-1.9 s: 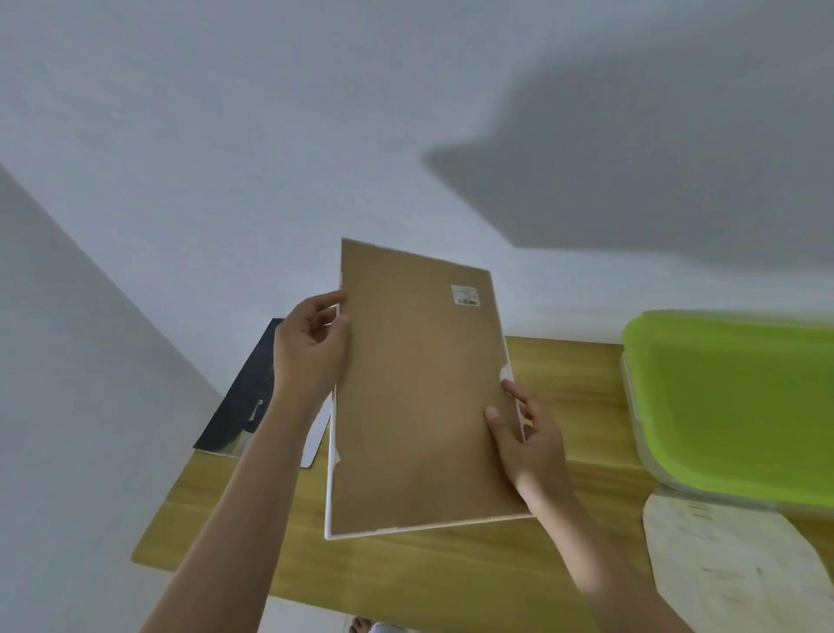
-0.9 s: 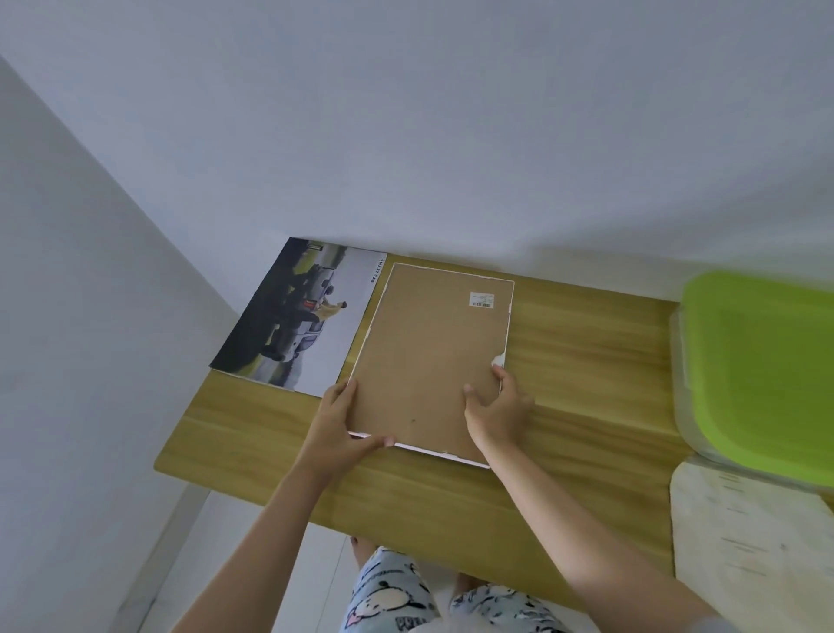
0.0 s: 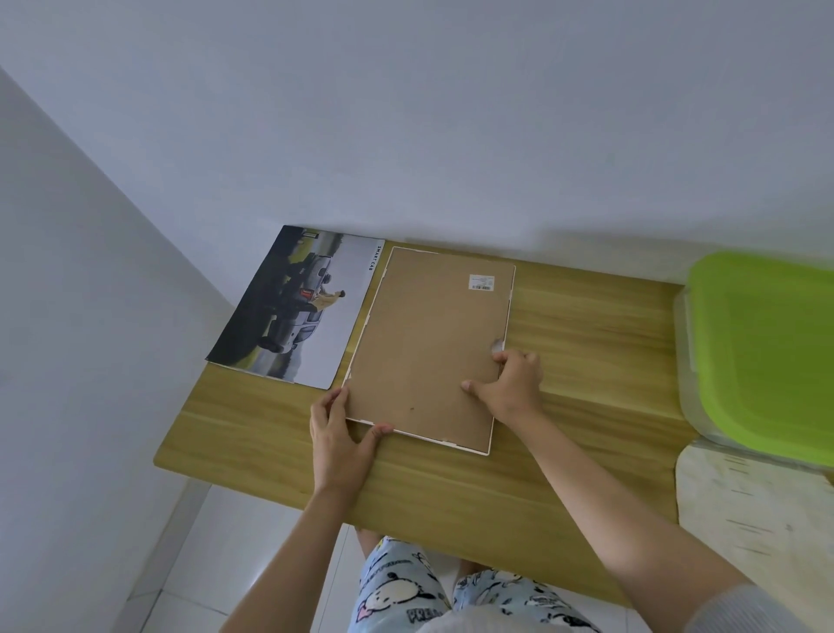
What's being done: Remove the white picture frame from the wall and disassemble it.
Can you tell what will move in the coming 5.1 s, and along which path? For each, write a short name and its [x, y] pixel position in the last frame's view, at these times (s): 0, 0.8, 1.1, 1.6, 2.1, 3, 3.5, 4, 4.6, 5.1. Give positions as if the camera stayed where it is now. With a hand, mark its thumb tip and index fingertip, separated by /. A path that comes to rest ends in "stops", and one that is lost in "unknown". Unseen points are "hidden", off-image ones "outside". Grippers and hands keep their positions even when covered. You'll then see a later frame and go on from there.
large brown backing board: [431, 347] [437, 329] [434, 326] [432, 332] [491, 335] [588, 369] stops
left hand: [390, 419]/[343, 385] [388, 417]/[341, 380] [391, 418]/[345, 365] [386, 413]/[346, 358] [432, 420]/[405, 358] [518, 435]/[509, 422] [468, 394]/[465, 368] [386, 350]/[375, 318] stops
right hand: [462, 383]/[493, 357] [468, 391]/[495, 359] [473, 400]/[493, 357] [470, 417]/[498, 356] [539, 412]/[575, 370] [621, 451]/[657, 433] [582, 412]/[607, 392] [484, 311]/[509, 290] [472, 293]/[500, 279] [470, 333]/[499, 299]

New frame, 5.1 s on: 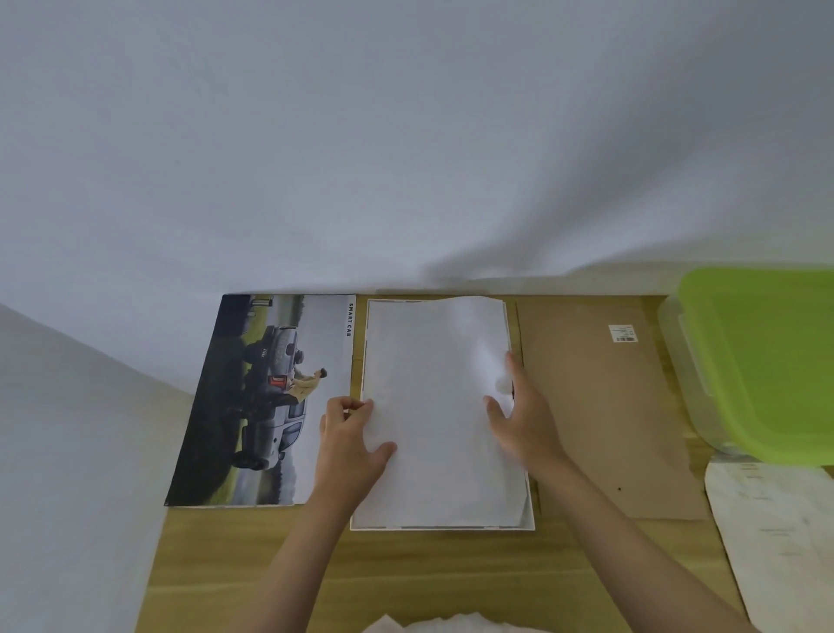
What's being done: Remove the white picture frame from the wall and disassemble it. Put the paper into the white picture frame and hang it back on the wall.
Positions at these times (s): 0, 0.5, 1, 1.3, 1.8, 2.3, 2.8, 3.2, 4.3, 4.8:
blank white paper sheet: [439, 409] [443, 392] [477, 415] [509, 437] [588, 487] [746, 532] [751, 537] [714, 508] [739, 472] [739, 472]
left hand: [394, 437]/[368, 396] [389, 427]/[362, 391] [389, 432]/[397, 393] [411, 426]/[442, 394] [531, 432]/[585, 428] [714, 509]/[737, 491] [736, 512]/[736, 483] [748, 514]/[711, 455] [661, 497]/[644, 461] [275, 478]/[266, 455]
right hand: [486, 397]/[507, 352] [514, 384]/[513, 340] [570, 420]/[594, 379] [645, 405]/[688, 371] [770, 483]/[781, 443] outside outside outside [798, 532]/[800, 502] [423, 461]/[426, 429]

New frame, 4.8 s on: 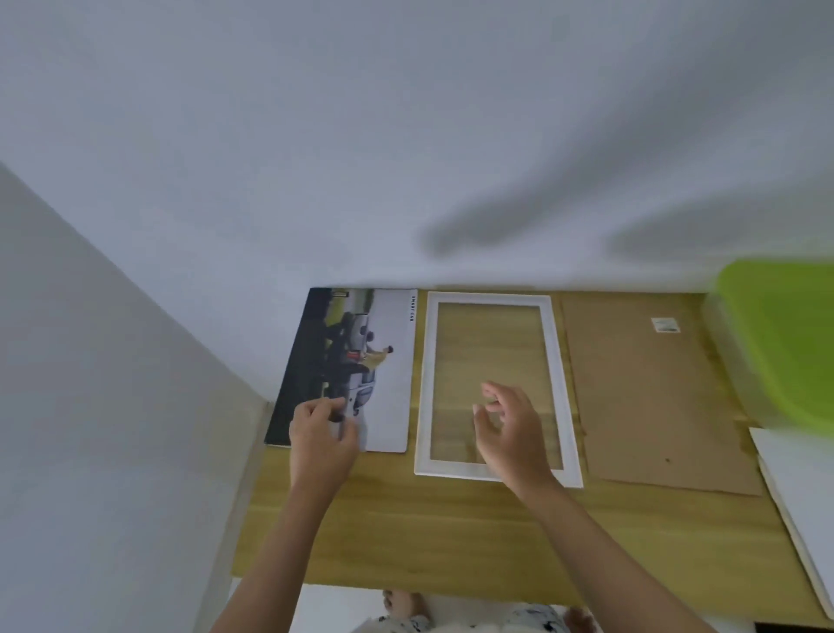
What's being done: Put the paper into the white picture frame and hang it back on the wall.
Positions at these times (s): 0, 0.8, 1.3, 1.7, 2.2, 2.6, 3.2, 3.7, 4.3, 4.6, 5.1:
double-sided car poster: [349, 368] [353, 376] [350, 367] [378, 358] [480, 387] [489, 389] [483, 386] [482, 382] stops
left hand: [352, 418]/[344, 401] [294, 438]/[278, 411] [283, 428]/[271, 412] [294, 416]/[288, 403] [409, 441]/[401, 422] [433, 449]/[421, 429] [410, 446]/[420, 426] [439, 445]/[414, 416] [492, 423]/[469, 401] [597, 415]/[570, 394] [616, 431]/[579, 404]
right hand: [476, 409]/[479, 384] [387, 319]/[402, 302] [380, 302]/[397, 277] [421, 286]/[443, 263] [527, 322]/[542, 301] [536, 333]/[542, 327] [526, 328]/[541, 309] [528, 375]/[531, 334] [586, 372]/[592, 342] [701, 423]/[719, 407] [708, 424]/[727, 418]

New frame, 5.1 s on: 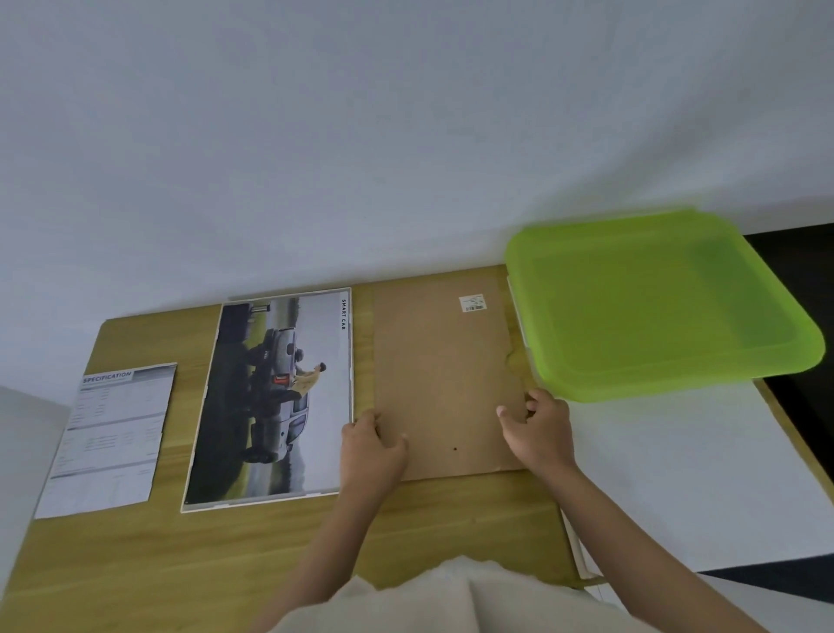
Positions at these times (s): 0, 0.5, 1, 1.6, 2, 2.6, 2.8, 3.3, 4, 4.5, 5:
large white picture frame: [276, 395] [276, 395] [276, 395] [276, 395] [276, 395] [276, 395] [276, 395] [276, 395] [276, 395] [259, 391] [220, 410]
large brown backing board: [446, 373] [415, 380] [277, 399] [282, 392] [284, 390] [283, 391] [282, 390] [297, 394] [300, 394] [280, 388] [253, 400]
left hand: [404, 431]/[379, 406] [345, 435]/[328, 399] [197, 464]/[187, 430] [202, 451]/[197, 416] [204, 453]/[200, 419] [209, 455]/[208, 410] [215, 466]/[206, 412] [228, 372]/[220, 345] [223, 368]/[220, 340] [205, 483]/[201, 440] [150, 477]/[152, 436]
right hand: [499, 406]/[527, 392] [468, 405]/[495, 394] [330, 415]/[355, 390] [324, 413]/[352, 388] [324, 420]/[350, 388] [323, 442]/[343, 392] [318, 445]/[343, 392] [326, 341]/[345, 312] [330, 340]/[348, 314] [321, 477]/[343, 435] [300, 462]/[328, 433]

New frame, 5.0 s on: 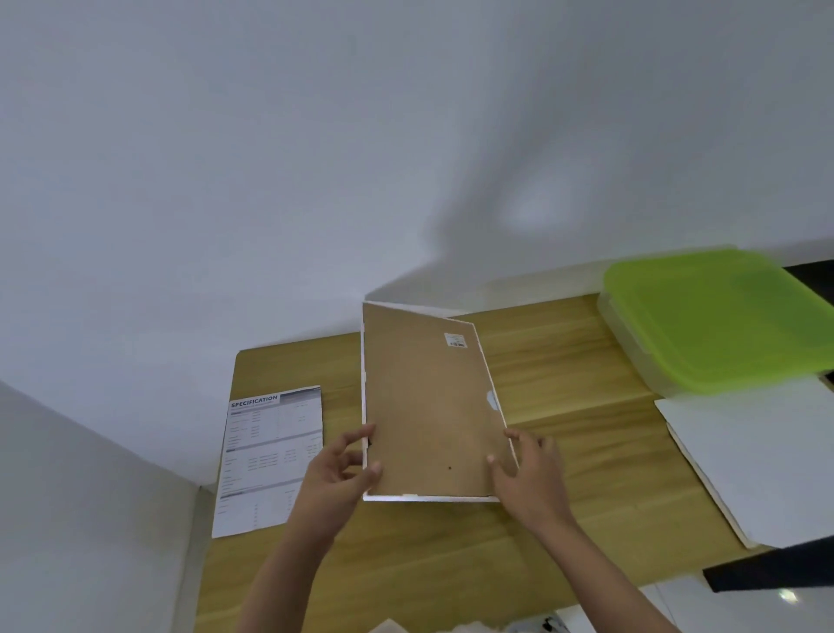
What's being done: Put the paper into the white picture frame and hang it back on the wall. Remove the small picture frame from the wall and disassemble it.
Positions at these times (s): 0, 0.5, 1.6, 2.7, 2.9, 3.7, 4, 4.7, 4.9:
large white picture frame: [430, 406] [455, 385] [479, 233] outside outside outside stops
double-sided car poster: hidden hidden [481, 229] outside outside outside stops
left hand: [380, 468]/[380, 430] [450, 446]/[444, 398] [368, 333]/[363, 274] [427, 18]/outside [419, 17]/outside outside outside outside outside
right hand: [487, 457]/[501, 432] [443, 350]/[479, 306] [578, 253]/[599, 209] outside outside outside outside outside outside

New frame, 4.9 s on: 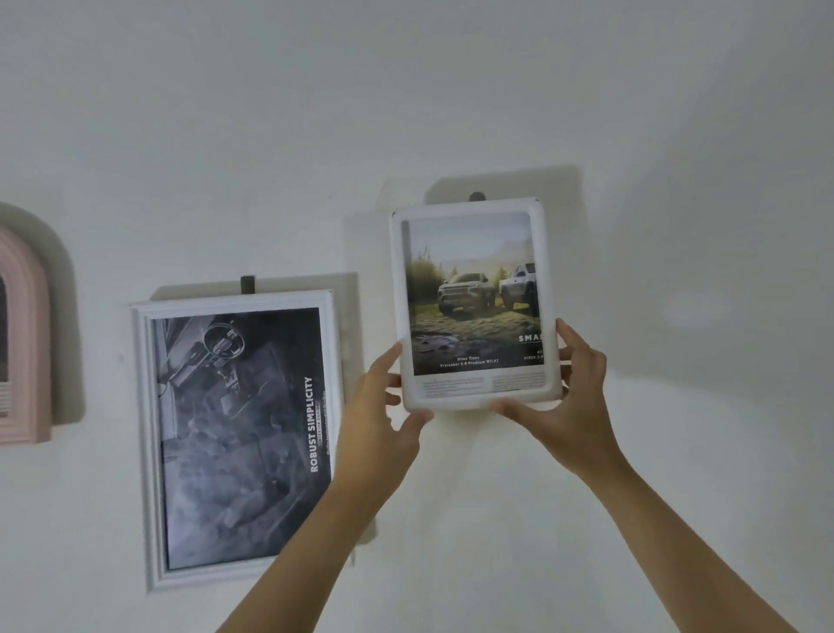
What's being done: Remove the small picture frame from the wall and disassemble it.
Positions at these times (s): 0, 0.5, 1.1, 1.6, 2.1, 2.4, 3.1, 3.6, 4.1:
small white picture frame: [476, 304] outside outside outside outside outside outside outside outside
left hand: [433, 408]/[403, 341] outside outside outside outside unknown
right hand: [494, 402]/[553, 319] outside/[455, 597] outside outside outside outside outside outside outside

